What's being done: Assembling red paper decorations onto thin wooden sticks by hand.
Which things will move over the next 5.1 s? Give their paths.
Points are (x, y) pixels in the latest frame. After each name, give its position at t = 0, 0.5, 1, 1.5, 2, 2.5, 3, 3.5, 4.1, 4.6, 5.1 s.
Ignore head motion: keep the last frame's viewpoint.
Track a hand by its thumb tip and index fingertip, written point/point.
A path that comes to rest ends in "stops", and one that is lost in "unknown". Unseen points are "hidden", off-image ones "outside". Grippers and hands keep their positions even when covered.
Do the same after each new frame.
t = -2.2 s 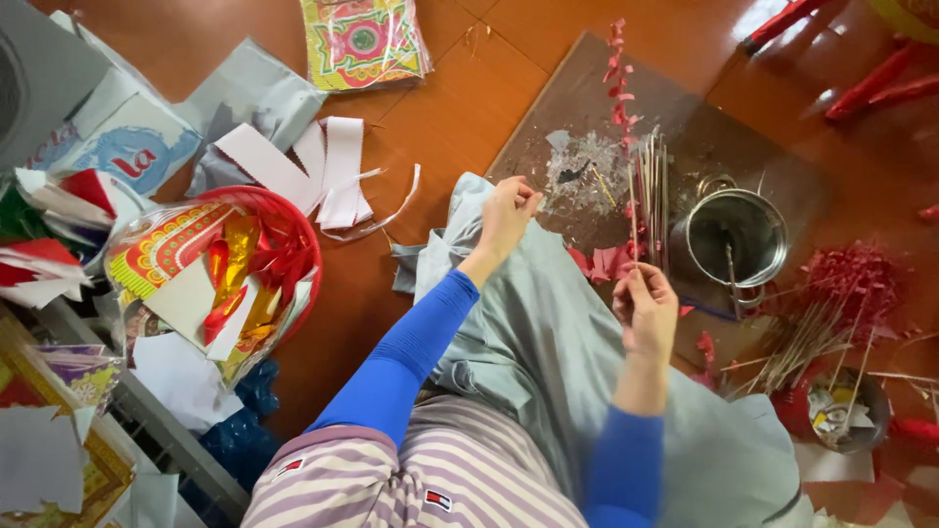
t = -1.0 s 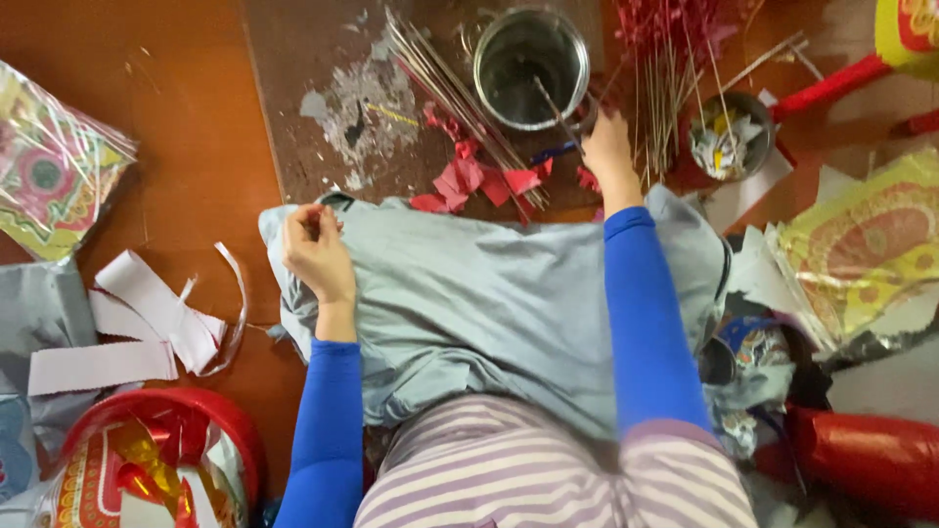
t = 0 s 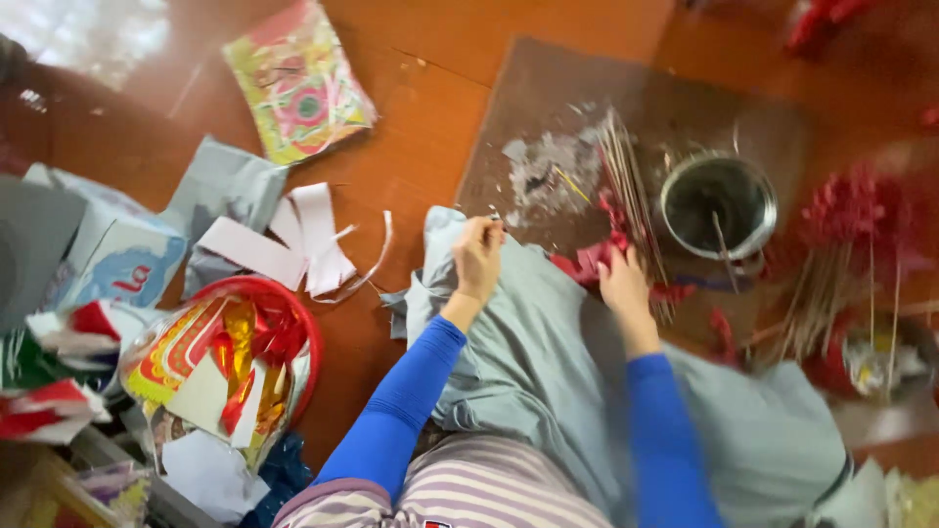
crumpled red paper wad: (616, 243) (560, 249) (517, 197) (534, 196) (570, 236) (576, 265) (579, 282) (582, 299) (568, 295) (578, 306) (571, 301)
small red paper scrap: (610, 208) (610, 208) (610, 208) (620, 207) (582, 263) hidden hidden hidden hidden hidden hidden
twisted red paper scrap: (722, 333) (722, 333) (722, 333) (722, 333) (722, 333) (722, 333) (691, 333) (627, 287) hidden hidden hidden
left hand: (497, 222)/(495, 231) (559, 255)/(569, 237) (519, 196)/(524, 190) (515, 190)/(532, 187) (545, 227)/(562, 223) (554, 275)/(566, 249) (563, 273)/(572, 273) (570, 291)/(584, 289) (588, 302)/(592, 305) (591, 298)/(594, 299) (589, 291)/(598, 296)
right hand: (599, 263)/(616, 240) (565, 265)/(565, 244) (612, 261)/(606, 250) (606, 229)/(610, 216) (596, 265)/(598, 253) (564, 288)/(569, 268) (699, 332)/(703, 331) (621, 295)/(627, 278) (582, 315)/(588, 288) (588, 305)/(594, 301) (583, 299)/(588, 296)

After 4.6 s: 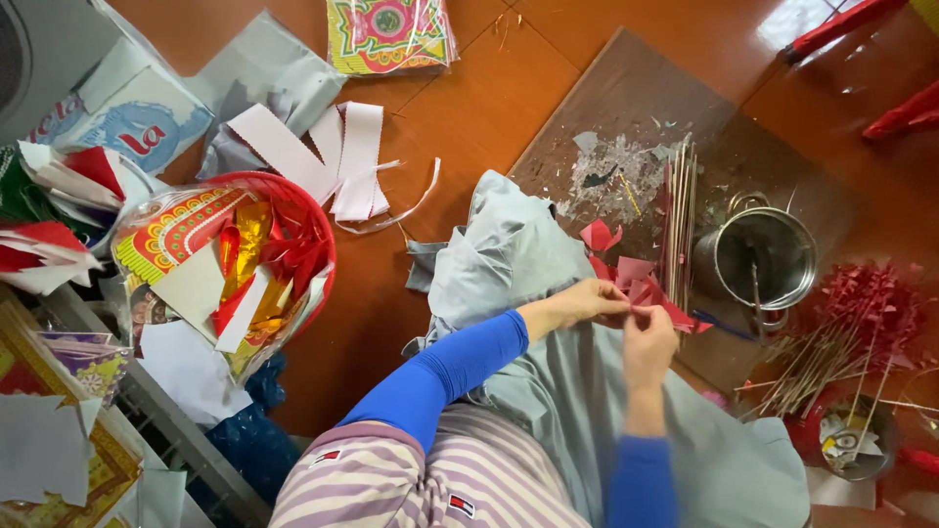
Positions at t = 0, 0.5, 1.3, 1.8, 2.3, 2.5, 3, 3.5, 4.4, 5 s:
crumpled red paper wad: (634, 309) (630, 303) (452, 294) (361, 290) stops
red paper triangle: hidden hidden hidden hidden (611, 248) (630, 235) (657, 262) (652, 274) (632, 266) hidden
left hand: (627, 303)/(627, 305) (627, 296)/(633, 303) (374, 252)/(380, 223) (656, 200)/(656, 196) (627, 213)/(633, 208) (622, 218)/(624, 232) (647, 246)/(654, 251) (641, 265)/(644, 264) (610, 238)/(614, 235) (612, 224)/(621, 201)
right hand: (628, 309)/(634, 308) (626, 302)/(632, 301) (650, 303)/(654, 302) (635, 312)/(633, 318) (612, 249)/(631, 257) (649, 232)/(652, 235) (668, 282)/(681, 273) (647, 285)/(664, 286) (656, 265)/(658, 264) (654, 265)/(661, 258)

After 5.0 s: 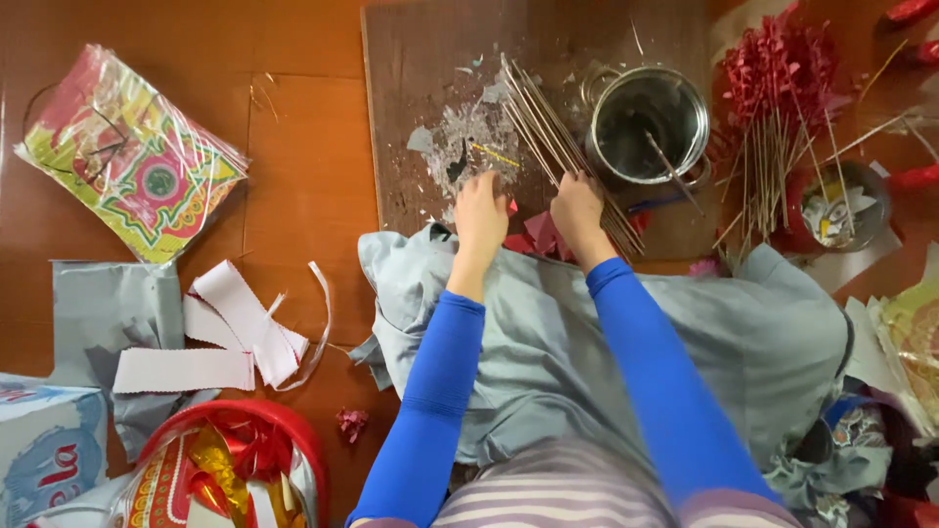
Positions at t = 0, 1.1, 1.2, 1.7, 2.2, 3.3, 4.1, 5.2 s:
small bunch of thin wooden sticks: (562, 164) (520, 162) (513, 162) (503, 163) (513, 173) (461, 165) (508, 135) (533, 158)
glue applicator stick: (671, 169) (671, 169) (671, 169) (671, 169) (671, 169) (671, 169) (635, 158) (626, 177)
left hand: (502, 198)/(493, 173) (515, 182)/(528, 166) (513, 183)/(524, 174) (504, 181)/(517, 173) (516, 183)/(526, 164) (449, 163)/(476, 147) (492, 167)/(489, 155) (528, 158)/(528, 151)
right hand: (567, 193)/(567, 182) (538, 227)/(526, 218) (530, 230)/(515, 228) (524, 218)/(510, 213) (501, 202)/(495, 181) (504, 218)/(495, 216) (658, 174)/(657, 157) (652, 237)/(651, 220)

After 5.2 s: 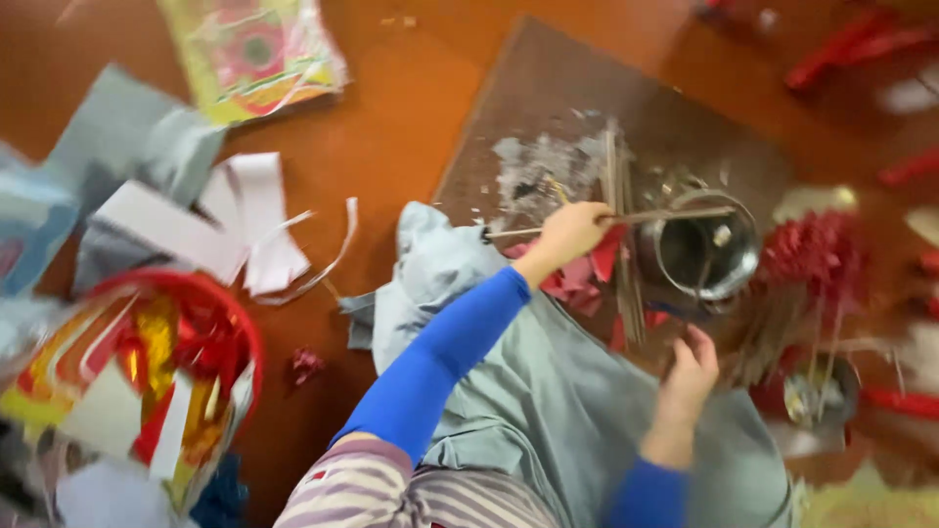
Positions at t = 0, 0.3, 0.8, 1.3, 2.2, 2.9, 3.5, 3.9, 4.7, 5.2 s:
small bunch of thin wooden sticks: (613, 221) (624, 225) (636, 239) (632, 239) (626, 227) (628, 230) (633, 228) (646, 233) (753, 294) (747, 315)
glue applicator stick: (703, 279) (703, 279) hidden hidden (784, 317) (797, 310) (807, 308) (830, 296) (848, 298) (865, 299)
left hand: (611, 220)/(611, 214) (620, 226)/(616, 221) (624, 234)/(617, 234) (626, 231)/(610, 234) (611, 231)/(631, 222) (616, 233)/(633, 227) (622, 226)/(629, 218) (630, 226)/(630, 220) (561, 226)/(554, 216) (542, 245)/(540, 234)
right hand: (680, 339)/(686, 324) (680, 333)/(687, 325) (699, 337)/(707, 331) (714, 343)/(719, 331) (737, 359)/(738, 342) (723, 339)/(720, 323) (718, 336)/(717, 315) (753, 309)/(753, 302) (750, 312)/(747, 308) (728, 290)/(730, 284)

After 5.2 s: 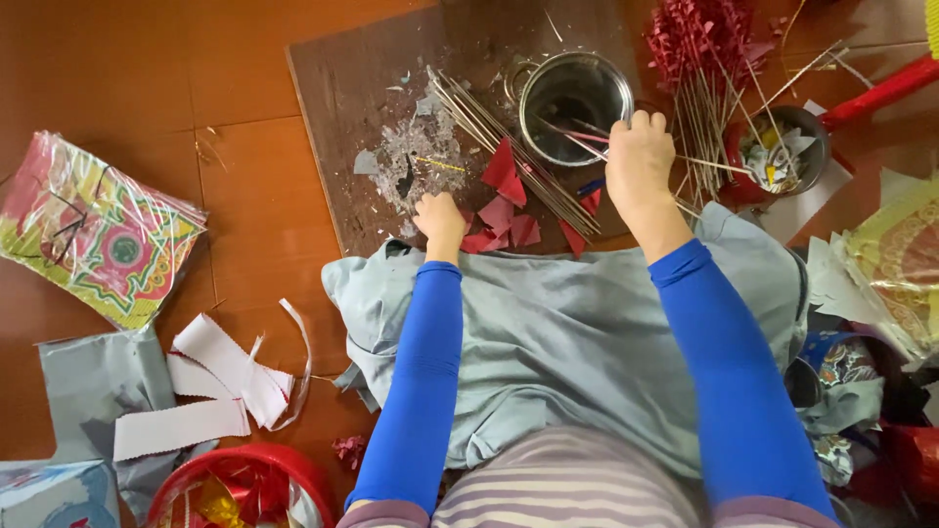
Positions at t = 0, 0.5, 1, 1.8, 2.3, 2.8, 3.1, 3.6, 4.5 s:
small bunch of thin wooden sticks: (646, 158) (641, 178) stops
single thin wooden stick: hidden hidden (627, 230) (577, 198) (574, 228) (634, 247) (666, 255) (655, 259) (674, 247)
pinkish-red paper piece: (464, 219) (462, 182) (474, 213) (537, 233) (526, 212) (513, 221) (521, 219) (528, 229) (520, 228)
left hand: (457, 216)/(449, 207) (464, 174)/(463, 170) (478, 193)/(474, 191) (546, 239)/(553, 213) (535, 224)/(546, 215) (509, 214)/(520, 200) (521, 218)/(534, 205) (528, 230)/(542, 218) (521, 227)/(536, 214)
right hand: (621, 144)/(619, 138) (612, 173)/(602, 156) (641, 262)/(631, 230) (563, 236)/(566, 234) (553, 229)/(558, 226) (610, 239)/(604, 217) (628, 251)/(622, 235) (615, 249)/(605, 236) (644, 243)/(640, 231)

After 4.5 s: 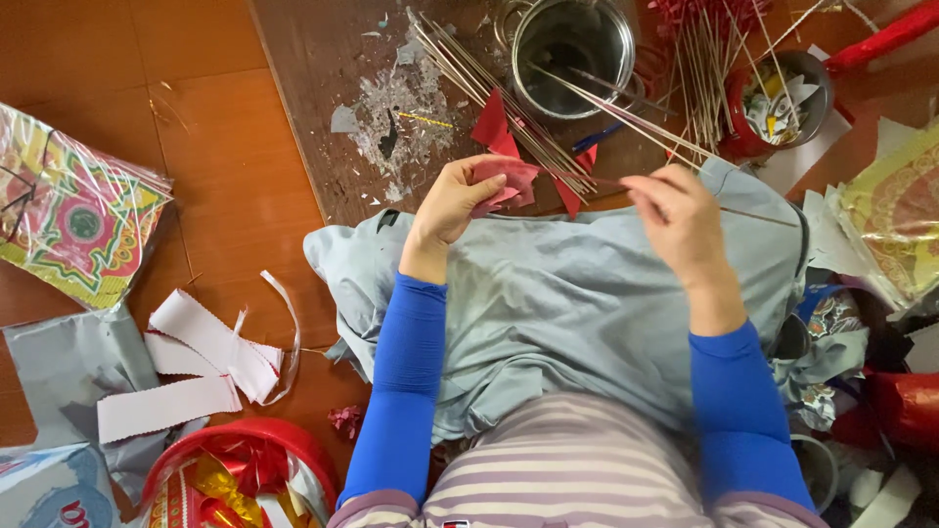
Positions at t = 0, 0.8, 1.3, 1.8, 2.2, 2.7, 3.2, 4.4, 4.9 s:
single thin wooden stick: (668, 194) (612, 221) (618, 217) (618, 221) (647, 238) (586, 216) (600, 188) hidden hidden
pinkish-red paper piece: (505, 180) (521, 205) (522, 209) (528, 212) (526, 211) (525, 210) (498, 191) hidden hidden
left hand: (505, 179)/(522, 164) (523, 205)/(540, 201) (510, 175)/(530, 195) (527, 201)/(529, 192) (527, 199)/(528, 186) (521, 201)/(521, 191) (479, 179)/(481, 168) (457, 158)/(453, 152) (477, 158)/(485, 168)
right hand: (636, 190)/(632, 178) (561, 230)/(543, 178) (573, 213)/(555, 199) (569, 221)/(554, 207) (542, 208)/(547, 210) (548, 210)/(558, 229) (690, 213)/(685, 193) (498, 186)/(478, 162) (488, 197)/(484, 174)

